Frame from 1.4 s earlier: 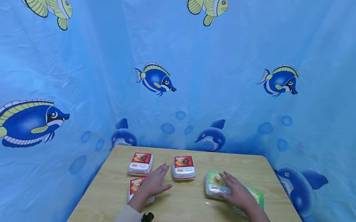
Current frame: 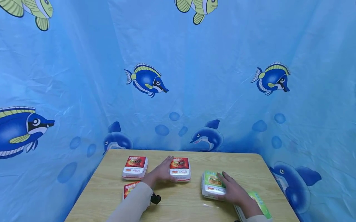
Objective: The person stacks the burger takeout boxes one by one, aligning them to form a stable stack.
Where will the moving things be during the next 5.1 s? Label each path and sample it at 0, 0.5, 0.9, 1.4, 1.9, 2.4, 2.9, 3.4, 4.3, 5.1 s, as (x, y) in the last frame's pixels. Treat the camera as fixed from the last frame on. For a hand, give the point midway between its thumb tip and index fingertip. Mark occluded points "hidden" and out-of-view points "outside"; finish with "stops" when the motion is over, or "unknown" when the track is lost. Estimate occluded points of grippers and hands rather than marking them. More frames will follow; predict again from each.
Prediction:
red and white burger box: (180, 169) (180, 171) (180, 173) (179, 177) (179, 182) (180, 183) (181, 184) (182, 186) (183, 189) (182, 191)
green and white burger box: (214, 185) (214, 184) (212, 184) (212, 177) (208, 175) (201, 174) (194, 174) (189, 175) (186, 174) (183, 175)
left hand: (179, 168) (179, 170) (178, 173) (177, 177) (178, 181) (179, 182) (180, 182) (180, 182) (182, 182) (178, 180)
right hand: (219, 186) (220, 185) (217, 185) (216, 178) (212, 175) (205, 175) (199, 176) (195, 176) (192, 175) (190, 176)

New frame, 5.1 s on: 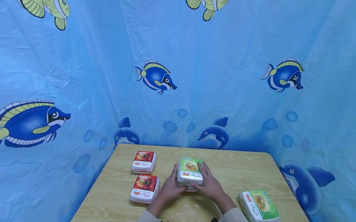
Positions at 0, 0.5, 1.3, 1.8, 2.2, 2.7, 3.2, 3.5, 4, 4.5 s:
left hand: (185, 175) (186, 176) (187, 171) (187, 171) (187, 170) (188, 171) (186, 170) (185, 170) (187, 168) (187, 167)
right hand: (197, 172) (196, 174) (197, 169) (197, 167) (197, 167) (198, 167) (200, 168) (203, 169) (216, 172) (237, 181)

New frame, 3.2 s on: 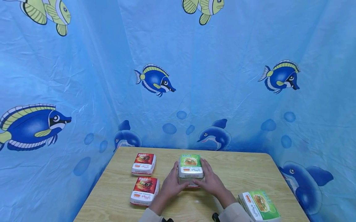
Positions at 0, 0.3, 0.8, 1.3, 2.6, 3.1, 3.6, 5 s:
green and white burger box: (259, 207) (259, 207) (259, 207) (259, 207) (250, 205) (239, 205) (240, 201) (229, 198)
right hand: (199, 169) (203, 170) (215, 173) (237, 182) (237, 196) (234, 200) (244, 204) (231, 200)

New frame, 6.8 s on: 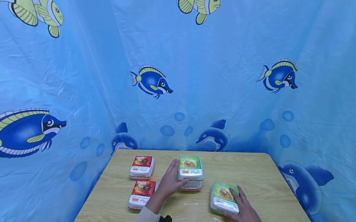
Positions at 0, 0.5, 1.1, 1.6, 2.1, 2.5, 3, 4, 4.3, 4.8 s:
green and white burger box: (225, 198) (225, 196) (225, 195) (226, 191) (225, 178) (221, 169) (211, 162) (196, 159) (194, 159) (192, 159)
right hand: (230, 201) (229, 199) (229, 199) (230, 194) (230, 180) (226, 171) (217, 164) (201, 160) (199, 160) (197, 161)

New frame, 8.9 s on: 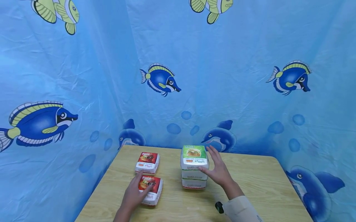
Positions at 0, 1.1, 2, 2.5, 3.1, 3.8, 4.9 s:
red and white burger box: (149, 190) (156, 184) (158, 186) (158, 185) (160, 186) (165, 185) (162, 168)
left hand: (151, 178) (160, 184) (157, 179) (156, 186) (160, 186) (164, 186) (158, 169)

